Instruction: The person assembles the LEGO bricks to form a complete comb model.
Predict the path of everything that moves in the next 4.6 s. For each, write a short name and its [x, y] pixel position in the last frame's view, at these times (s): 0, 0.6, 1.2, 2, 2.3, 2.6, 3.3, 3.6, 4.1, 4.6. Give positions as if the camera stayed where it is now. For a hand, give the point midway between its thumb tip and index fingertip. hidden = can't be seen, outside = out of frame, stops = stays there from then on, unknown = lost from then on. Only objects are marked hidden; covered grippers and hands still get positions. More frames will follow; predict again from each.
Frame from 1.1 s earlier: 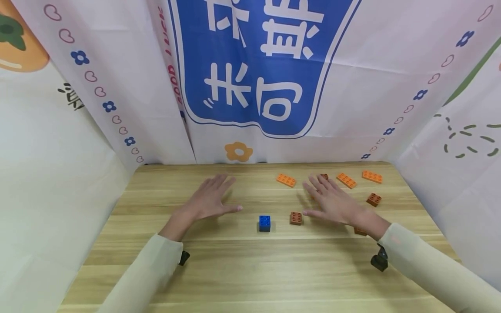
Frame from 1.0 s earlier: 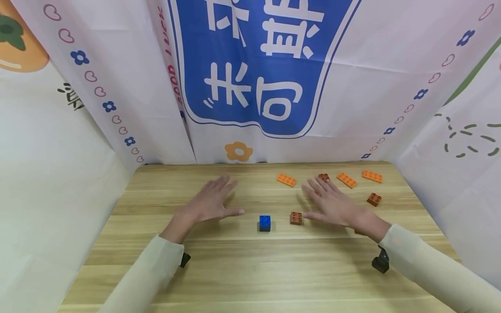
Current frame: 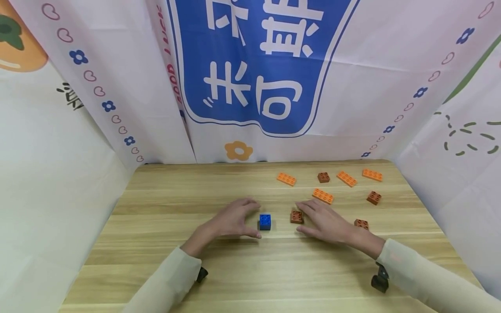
brown square brick: [297, 217] [297, 217] [294, 217] [286, 214] [281, 215] [276, 215] [270, 216] stops
right hand: [289, 215] [289, 215] [287, 217] [279, 215] [275, 215] [270, 216] [263, 216] [260, 216] stops

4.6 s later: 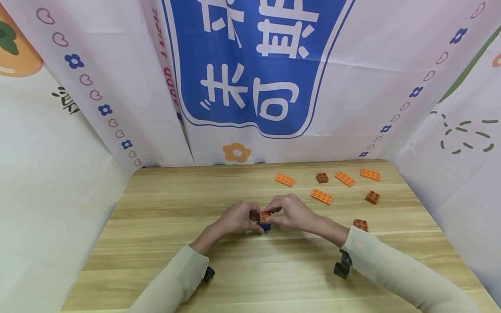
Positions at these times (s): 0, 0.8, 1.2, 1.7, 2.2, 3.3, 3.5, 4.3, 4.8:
right hand: [258, 217] [256, 218] [257, 216] [266, 210] [281, 205] [306, 197] stops

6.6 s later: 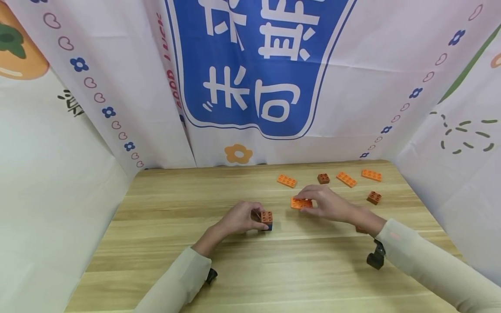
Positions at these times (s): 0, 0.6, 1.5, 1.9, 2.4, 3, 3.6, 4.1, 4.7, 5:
flat orange rectangular plate: [301, 203] [292, 208] [278, 212] [275, 213] stops
right hand: [290, 205] [281, 209] [267, 214] [265, 216] stops

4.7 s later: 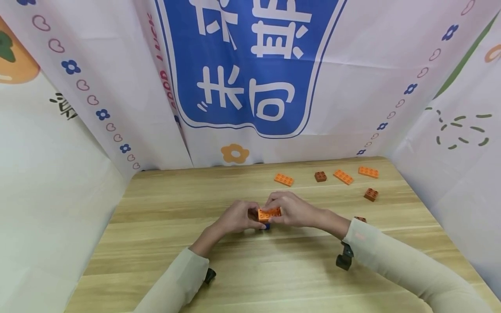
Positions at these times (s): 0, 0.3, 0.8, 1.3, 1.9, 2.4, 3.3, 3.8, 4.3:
right hand: [257, 216] [258, 216] [271, 212] [289, 208] [309, 212] [323, 214] [344, 221] [350, 224] [351, 225]

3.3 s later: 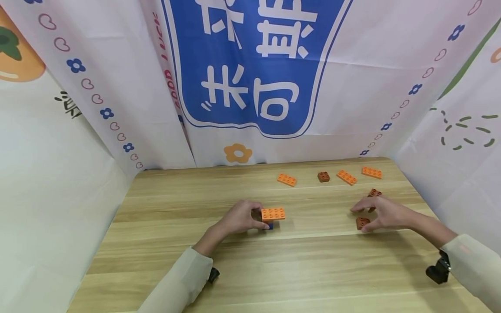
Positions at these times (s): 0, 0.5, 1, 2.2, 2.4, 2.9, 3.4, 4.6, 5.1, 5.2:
brown square brick: [363, 223] [363, 223] [362, 222] [343, 214] [339, 213] [324, 208] [309, 203] [280, 207] [273, 208] [273, 208]
right hand: [348, 221] [354, 224] [355, 225] [337, 215] [332, 214] [318, 209] [303, 205] [274, 207] [267, 209] [266, 210]

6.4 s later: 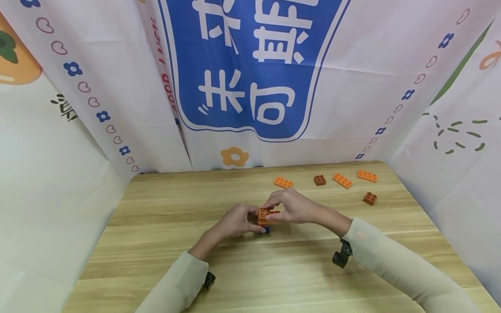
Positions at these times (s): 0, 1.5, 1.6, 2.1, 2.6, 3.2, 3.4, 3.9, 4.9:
right hand: [257, 215] [257, 210] [258, 208] [266, 200] [274, 192] [276, 186] stops

